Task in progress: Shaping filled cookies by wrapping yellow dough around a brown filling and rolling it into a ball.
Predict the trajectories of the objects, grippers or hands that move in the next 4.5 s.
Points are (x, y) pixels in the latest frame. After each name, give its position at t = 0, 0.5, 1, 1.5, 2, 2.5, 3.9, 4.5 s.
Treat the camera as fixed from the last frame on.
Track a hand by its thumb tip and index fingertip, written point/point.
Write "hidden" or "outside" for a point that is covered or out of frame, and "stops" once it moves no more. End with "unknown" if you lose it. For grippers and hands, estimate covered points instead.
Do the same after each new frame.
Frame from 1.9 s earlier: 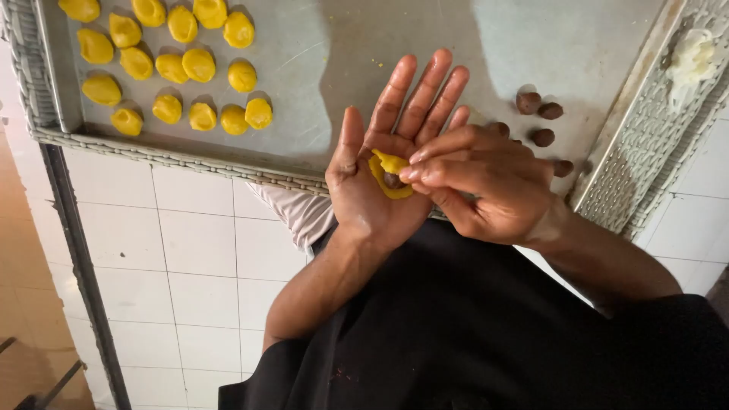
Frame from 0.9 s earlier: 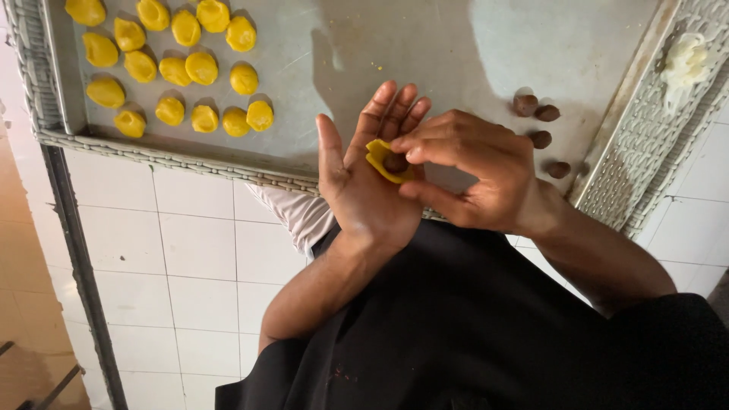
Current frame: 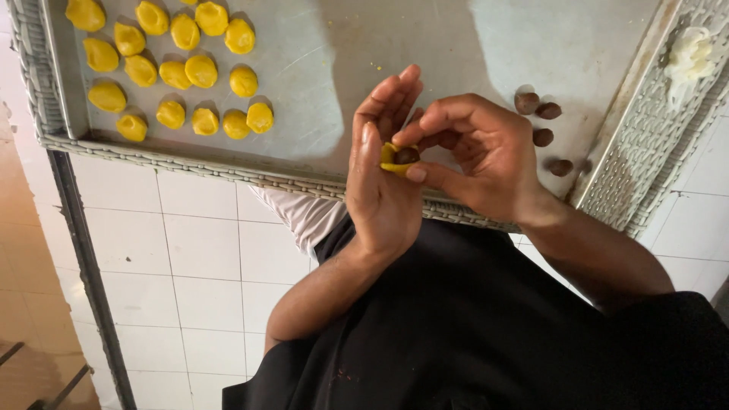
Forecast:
yellow dough piece with brown filling: (398, 157) (425, 145) (417, 140) (426, 143) (432, 153) (440, 155) (451, 145) (439, 141)
left hand: (369, 132)/(397, 83) (420, 154)/(423, 122) (396, 145)/(409, 116) (416, 161)/(411, 131) (429, 167)/(427, 143) (433, 175)/(434, 136) (440, 168)/(416, 147) (435, 156)/(423, 152)
right hand: (413, 180)/(424, 127) (423, 171)/(454, 129) (421, 186)/(458, 106) (446, 160)/(478, 118) (447, 169)/(469, 130) (465, 169)/(484, 132) (469, 155)/(486, 114) (447, 158)/(465, 129)

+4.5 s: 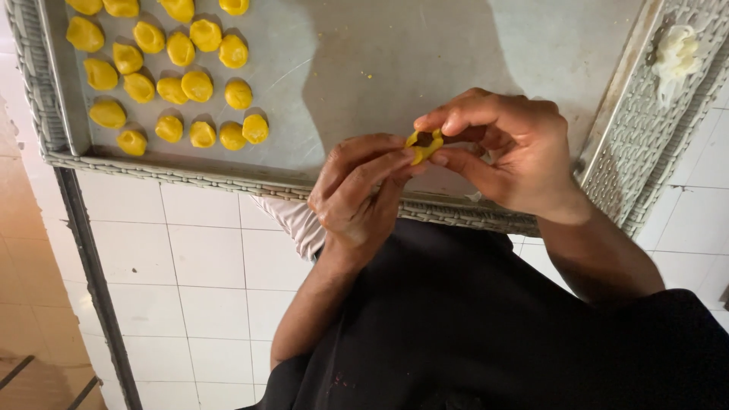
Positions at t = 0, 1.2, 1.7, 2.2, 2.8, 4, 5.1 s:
left hand: (421, 159)/(408, 156) (422, 160)/(414, 151) (417, 170)/(409, 134) (413, 158)/(408, 141) (403, 155)/(408, 136) (415, 168)/(406, 150) (415, 166)/(415, 140)
right hand: (434, 161)/(449, 132) (425, 158)/(444, 134) (420, 162)/(450, 150) (425, 146)/(438, 149) (417, 164)/(444, 142) (430, 165)/(452, 136) (416, 174)/(446, 162)

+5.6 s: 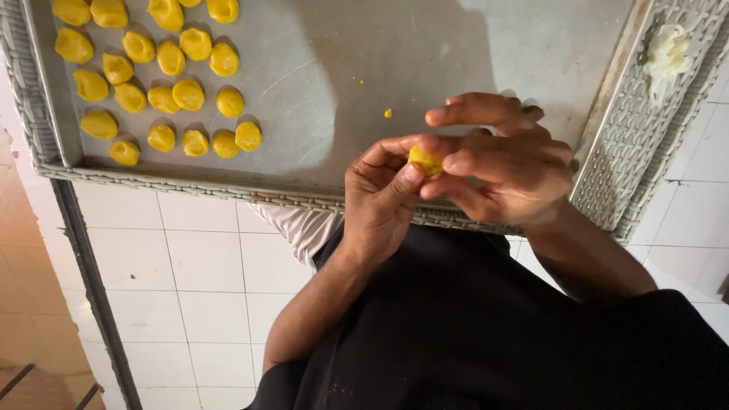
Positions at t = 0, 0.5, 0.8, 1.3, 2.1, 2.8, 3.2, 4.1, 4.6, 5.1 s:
left hand: (418, 175)/(419, 145) (411, 172)/(410, 151) (408, 168)/(426, 152) (405, 168)/(418, 140) (405, 166)/(421, 142) (408, 172)/(423, 145) (407, 165)/(426, 144) (411, 172)/(423, 140) (404, 166)/(431, 140) (413, 162)/(441, 142)
right hand: (417, 191)/(446, 167) (421, 188)/(457, 155) (407, 187)/(429, 153) (408, 159)/(417, 141) (409, 166)/(438, 159) (408, 164)/(422, 156) (411, 185)/(444, 163) (416, 184)/(455, 144) (405, 167)/(414, 144) (406, 178)/(436, 154)

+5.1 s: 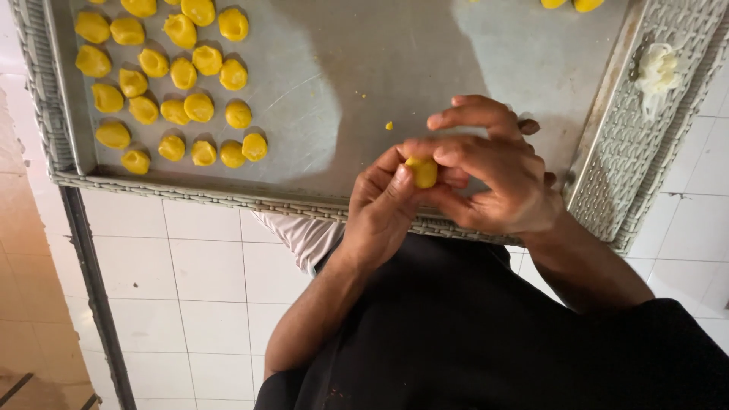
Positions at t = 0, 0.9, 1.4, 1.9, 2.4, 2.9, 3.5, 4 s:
yellow dough piece with brown filling: (421, 171) (455, 156) (483, 164) (499, 185) (506, 207) (465, 228) (395, 241) (392, 249)
left hand: (409, 171)/(437, 151) (456, 183)/(448, 127) (466, 175)/(475, 148) (489, 195)/(497, 172) (488, 215)/(496, 186) (450, 228)/(451, 203) (390, 241)/(388, 213) (380, 235)/(399, 220)
right hand: (404, 186)/(431, 163) (455, 159)/(487, 144) (471, 179)/(524, 161) (478, 210)/(520, 182) (483, 231)/(542, 220) (459, 238)/(520, 253) (384, 264)/(419, 257) (377, 269)/(397, 255)

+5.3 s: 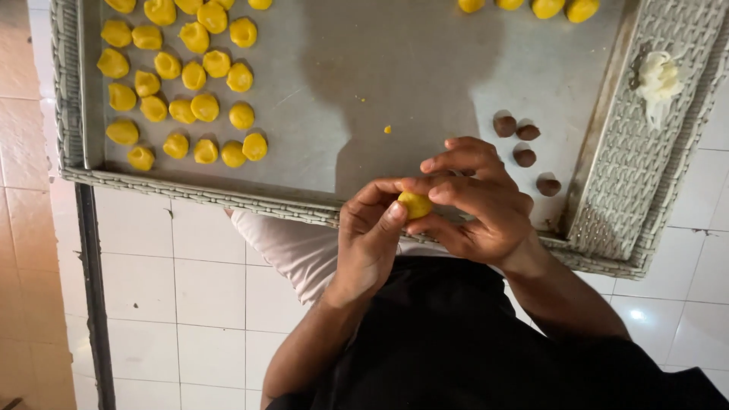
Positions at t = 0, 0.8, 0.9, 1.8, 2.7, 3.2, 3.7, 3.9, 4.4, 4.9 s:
yellow dough piece with brown filling: (415, 203) (404, 195) (403, 194) (403, 186) (409, 158) (379, 189) hidden hidden hidden hidden
left hand: (398, 206)/(411, 181) (386, 199)/(404, 178) (397, 199)/(406, 180) (388, 185)/(410, 169) (348, 171)/(352, 128) (274, 182)/(358, 94) (251, 186)/(333, 94) (258, 185)/(336, 106) (255, 208)/(314, 108) (269, 184)/(313, 154)
right hand: (403, 221)/(428, 194) (388, 207)/(415, 186) (388, 210)/(415, 187) (403, 207)/(436, 178) (479, 140)/(399, 129) (346, 262)/(309, 156) (337, 284)/(291, 194) (337, 292)/(286, 202) (334, 292)/(294, 198) (343, 281)/(300, 189)

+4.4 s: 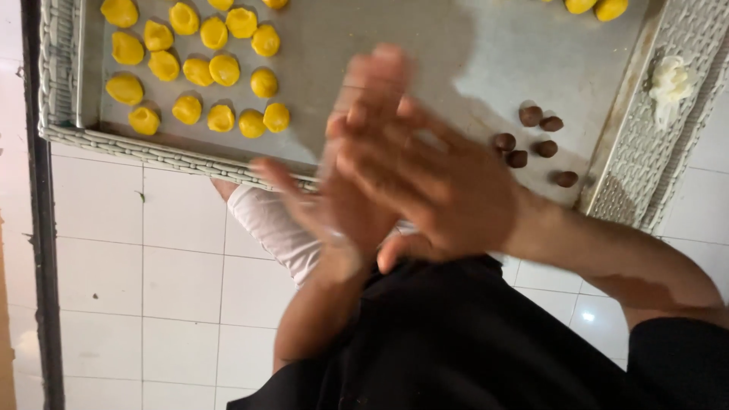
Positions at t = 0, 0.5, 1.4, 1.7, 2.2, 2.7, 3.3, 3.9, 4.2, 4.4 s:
yellow dough piece with brown filling: hidden hidden hidden hidden hidden hidden (350, 172) (311, 177) (328, 173) hidden
left hand: (273, 191)/(349, 89) (288, 167)/(355, 134) (311, 141)/(380, 86) (259, 149)/(345, 82) (261, 155)/(363, 75) (283, 176)/(346, 66) (256, 135)/(319, 83) (202, 146)/(293, 32) (273, 166)/(295, 147) (245, 147)/(331, 48)
right hand: (371, 280)/(335, 178) (377, 269)/(339, 170) (342, 279)/(293, 166) (331, 277)/(287, 180) (347, 259)/(297, 147) (350, 281)/(302, 171) (357, 266)/(305, 156) (343, 290)/(295, 190) (339, 296)/(286, 199) (355, 282)/(307, 184)

